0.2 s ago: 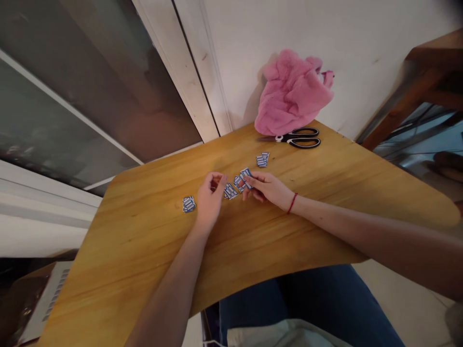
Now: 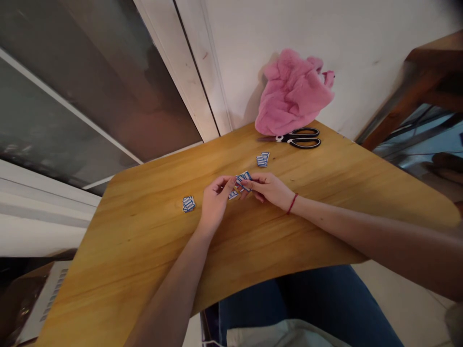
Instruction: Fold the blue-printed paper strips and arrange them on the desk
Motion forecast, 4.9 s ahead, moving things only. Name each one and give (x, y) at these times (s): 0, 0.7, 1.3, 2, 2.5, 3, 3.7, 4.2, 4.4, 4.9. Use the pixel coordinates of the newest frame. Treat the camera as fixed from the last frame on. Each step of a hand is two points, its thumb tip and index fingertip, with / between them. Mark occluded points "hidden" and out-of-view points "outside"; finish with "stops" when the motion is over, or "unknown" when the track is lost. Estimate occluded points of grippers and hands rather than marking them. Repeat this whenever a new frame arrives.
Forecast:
stack of blue-printed paper strips: (244, 179) (244, 180) (242, 183) (292, 137) (245, 170) (207, 224) (210, 232) (219, 236) (221, 236) (224, 230)
small pile of blue-printed paper strips: (263, 160) (263, 160) (263, 160) (262, 157) (243, 169) hidden hidden hidden hidden hidden
left hand: (236, 178)/(239, 182) (240, 182)/(237, 185) (243, 181)/(237, 189) (262, 163)/(264, 152) (253, 176)/(241, 172) (215, 224)/(211, 228) (209, 239)/(210, 233) (215, 244)/(203, 241) (215, 242)/(206, 240) (214, 236)/(213, 238)
right hand: (240, 182)/(239, 189) (241, 180)/(242, 189) (243, 182)/(241, 192) (292, 132)/(284, 140) (250, 166)/(251, 176) (215, 231)/(215, 220) (219, 232)/(218, 225) (220, 241)/(223, 231) (221, 241)/(224, 230) (226, 234)/(226, 225)

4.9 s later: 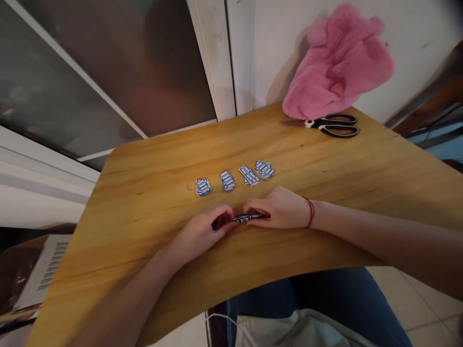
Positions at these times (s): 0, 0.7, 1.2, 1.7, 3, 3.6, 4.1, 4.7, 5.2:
stack of blue-printed paper strips: (245, 218) (239, 215) (240, 217) (231, 217) (221, 229) stops
stack of blue-printed paper strips: (203, 187) (203, 187) (203, 187) (203, 187) (203, 187) (200, 191) (202, 190) (212, 199) (214, 200)
left hand: (234, 223)/(231, 225) (234, 219)/(229, 212) (234, 222)/(231, 218) (224, 215)/(221, 215) (213, 209)/(214, 199) (205, 193)/(199, 185) (209, 192)/(201, 192) (214, 202)/(212, 200) (216, 204)/(213, 197)
right hand: (247, 223)/(245, 213) (243, 219)/(241, 211) (243, 222)/(239, 213) (243, 228)/(244, 220) (245, 208)/(241, 211) (243, 206)/(239, 208) (227, 204)/(223, 193) (222, 201)/(221, 197) (221, 202)/(220, 197)

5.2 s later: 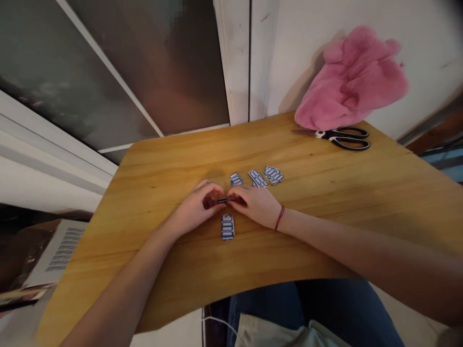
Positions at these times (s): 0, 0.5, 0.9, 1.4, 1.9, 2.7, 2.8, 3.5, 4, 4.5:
stack of blue-printed paper strips: (236, 179) (236, 179) (236, 179) (236, 179) (236, 179) (238, 186) (238, 186) (262, 205) stops
left hand: (225, 203)/(222, 196) (218, 198)/(216, 197) (212, 202)/(217, 196) (218, 196)/(227, 200) (225, 198)/(229, 191) (235, 189)/(237, 182) (239, 189)/(239, 186) (259, 208)/(253, 206) stops
right hand: (229, 202)/(228, 197) (230, 201)/(229, 198) (235, 192)/(231, 193) (240, 182)/(236, 184) (257, 166)/(254, 169) (291, 164)/(284, 164) (288, 168)/(280, 167) (266, 205)/(264, 202) (268, 211)/(260, 202) (265, 208)/(259, 202)

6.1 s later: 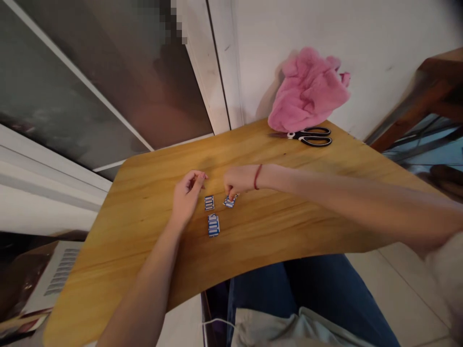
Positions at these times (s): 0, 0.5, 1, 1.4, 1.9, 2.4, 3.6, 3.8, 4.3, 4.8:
stack of long blue-printed paper strips: (240, 181) (240, 181) (240, 181) (239, 180) (238, 180) (254, 201) (253, 206) (253, 207) (234, 219) (234, 217)
left hand: (204, 175)/(207, 180) (195, 172)/(200, 177) (195, 172)/(201, 177) (198, 173)/(204, 179) (215, 182)/(217, 184) (243, 207)/(245, 207) (249, 210)/(249, 211) (250, 210)/(250, 211) (211, 178)/(212, 178) (217, 182)/(217, 181)

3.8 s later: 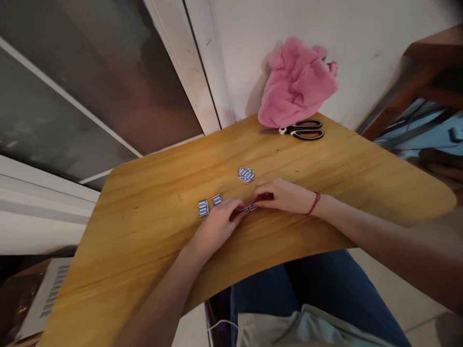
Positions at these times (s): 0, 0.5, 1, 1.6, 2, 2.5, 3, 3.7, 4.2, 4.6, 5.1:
stack of long blue-printed paper strips: (248, 209) (229, 223) stops
left hand: (245, 212)/(245, 213) (202, 182)/(203, 182) (209, 186)/(209, 184) (210, 187)/(212, 185) (213, 189)/(215, 186) (213, 187)/(214, 186) (216, 189)/(217, 187) (241, 188)/(238, 182) (244, 179)/(238, 178) (238, 178)/(234, 175) (240, 185)/(236, 182)
right hand: (254, 205)/(253, 205) (233, 219)/(231, 221) (235, 207)/(233, 206) (244, 182)/(246, 175) (246, 186)/(243, 176) (246, 179)/(238, 176) (248, 189)/(242, 180) (250, 175)/(248, 171) (240, 175)/(239, 181) (246, 178)/(233, 172) (247, 182)/(237, 176)

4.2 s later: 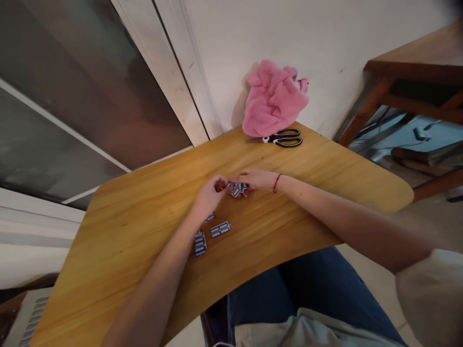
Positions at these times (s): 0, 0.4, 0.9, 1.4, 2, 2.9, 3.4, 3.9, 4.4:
stack of blue-printed paper strips: (237, 188) (234, 182) (233, 186) (233, 187) (230, 188) (225, 202) (225, 206) (226, 206) (223, 203)
left hand: (233, 187)/(227, 187) (227, 186)/(223, 184) (230, 193)/(226, 191) (229, 193)/(226, 194) (230, 194)/(227, 194) (223, 198)/(220, 201) (222, 198)/(227, 201) (217, 189)/(216, 184) (199, 250)/(198, 230)
right hand: (229, 184)/(228, 189) (235, 186)/(222, 181) (236, 190)/(227, 185) (233, 191)/(226, 189) (234, 191)/(231, 188) (225, 201)/(230, 201) (225, 209)/(235, 209) (221, 203)/(233, 206) (219, 239)/(218, 224)

